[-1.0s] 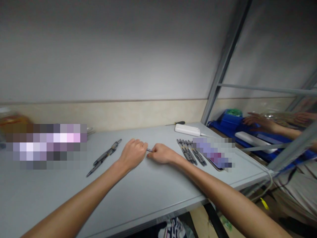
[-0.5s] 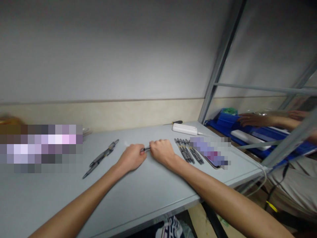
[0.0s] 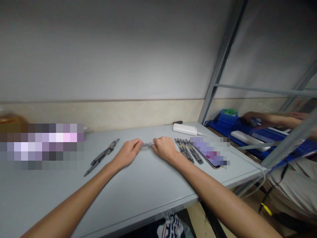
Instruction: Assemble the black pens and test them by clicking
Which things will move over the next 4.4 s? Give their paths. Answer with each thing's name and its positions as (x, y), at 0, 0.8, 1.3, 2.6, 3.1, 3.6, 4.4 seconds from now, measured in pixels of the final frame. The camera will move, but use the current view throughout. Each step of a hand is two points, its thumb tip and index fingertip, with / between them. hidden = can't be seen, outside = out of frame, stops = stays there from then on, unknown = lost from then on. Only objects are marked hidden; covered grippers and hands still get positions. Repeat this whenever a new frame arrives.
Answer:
black pen with grey grip: (146, 145) (140, 138) (139, 137) (133, 135) (130, 133) (132, 135) (133, 136)
clear pen barrel with clip: hidden (153, 138) (157, 137) (160, 131) (161, 130) (162, 131) (157, 134)
left hand: (143, 142)/(142, 149) (136, 137)/(135, 140) (136, 137)/(135, 138) (128, 132)/(127, 141) (126, 131)/(125, 140) (127, 132)/(127, 140) (128, 133)/(127, 142)
right hand: (152, 143)/(155, 143) (152, 139)/(152, 141) (154, 137)/(153, 136) (159, 134)/(159, 130) (161, 133)/(161, 129) (161, 134)/(161, 130) (159, 135)/(160, 132)

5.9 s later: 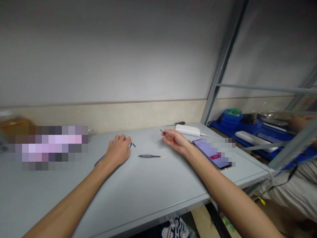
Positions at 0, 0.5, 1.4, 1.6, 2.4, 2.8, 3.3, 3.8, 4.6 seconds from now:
black pen with grey grip: (147, 156) (147, 156) (147, 156) (147, 156) (147, 156) (147, 156) (147, 156) (147, 156) (144, 148)
clear pen barrel with clip: (163, 133) (161, 135) (155, 146) (156, 142) (154, 144) (156, 137) (163, 133) (160, 133) (163, 135)
small black clicker piece: (134, 145) (135, 145) (145, 143) (147, 137) hidden hidden hidden hidden hidden
left hand: (129, 146)/(132, 142) (135, 146)/(136, 149) (141, 143)/(145, 145) (142, 138)/(143, 136) (143, 136)/(139, 134) (147, 140)/(144, 128) (149, 152)/(149, 149) (149, 151)/(150, 148) (142, 148)/(143, 149)
right hand: (164, 131)/(166, 132) (162, 133)/(164, 134) (154, 146)/(157, 145) (156, 140)/(157, 139) (154, 142)/(154, 142) (157, 136)/(157, 136) (164, 129)/(165, 128) (161, 135)/(161, 127) (161, 134)/(160, 132)

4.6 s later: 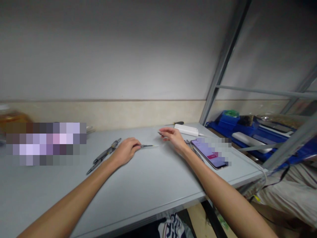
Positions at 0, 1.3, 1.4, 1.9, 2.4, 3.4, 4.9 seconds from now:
black pen with grey grip: (144, 146) (137, 137) (137, 138) (137, 136) (142, 140) stops
clear pen barrel with clip: (161, 134) (158, 138) (158, 138) (159, 135) (156, 139) stops
left hand: (141, 146)/(142, 148) (133, 138)/(135, 138) (133, 138)/(135, 138) (134, 138)/(136, 138) (138, 141)/(140, 142) (139, 140)/(141, 140) (139, 142)/(141, 144)
right hand: (160, 133)/(159, 131) (160, 137)/(157, 138) (160, 137)/(157, 138) (160, 136)/(158, 135) (154, 139)/(153, 138) (156, 135)/(152, 143) (155, 141)/(155, 142)

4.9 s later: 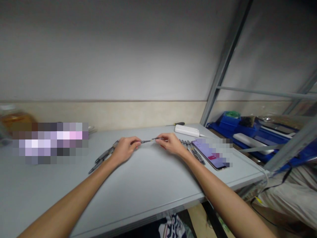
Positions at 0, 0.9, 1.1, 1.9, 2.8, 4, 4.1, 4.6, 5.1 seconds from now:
black pen with grey grip: (144, 141) (146, 139) (147, 139) (148, 141) (160, 133) (171, 148) (171, 150) (169, 149) (173, 147)
left hand: (140, 142)/(142, 144) (141, 141)/(143, 141) (143, 141)/(144, 141) (143, 143)/(144, 149) (148, 144)/(149, 142) (149, 147)/(146, 155) (149, 147)/(146, 155) (147, 148)/(146, 155) (146, 151)/(146, 156)
right hand: (156, 141)/(156, 142) (157, 137)/(157, 142) (158, 136)/(159, 142) (156, 137)/(157, 141) (170, 124)/(169, 130) (178, 124)/(178, 133) (177, 125)/(178, 134) (175, 126)/(176, 136) (178, 126)/(180, 135)

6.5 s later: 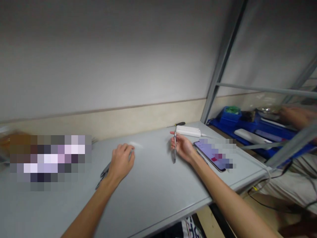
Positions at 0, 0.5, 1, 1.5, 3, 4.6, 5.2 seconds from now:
black pen with grey grip: (175, 148) (174, 151) (185, 161) stops
black pen with grey grip: hidden hidden (119, 160) (126, 159) (147, 152) (152, 154) (154, 151)
left hand: (133, 152)/(135, 150) (117, 163)/(118, 157) (115, 165)/(118, 159) (122, 162)/(125, 161) (141, 155)/(140, 155) (154, 159)/(150, 161) (148, 151)/(149, 156)
right hand: (175, 136)/(172, 133) (176, 147)/(173, 143) (153, 162)/(150, 160) (146, 164)/(142, 160) (155, 158)/(151, 146) (154, 153)/(156, 152) (158, 149)/(160, 149)

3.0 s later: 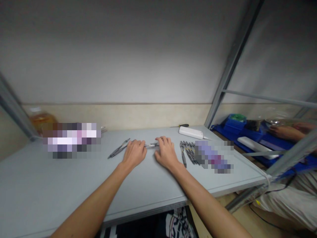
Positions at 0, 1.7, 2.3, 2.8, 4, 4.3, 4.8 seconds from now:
left hand: (145, 147)/(144, 147) (156, 152)/(153, 153) (152, 143)/(152, 149) (144, 146)/(143, 153) (143, 147)/(143, 152) stops
right hand: (157, 150)/(155, 140) (157, 147)/(159, 146) (161, 143)/(163, 144) (155, 148)/(154, 147) (157, 149)/(157, 149) (159, 145)/(160, 152) (157, 148)/(157, 146)

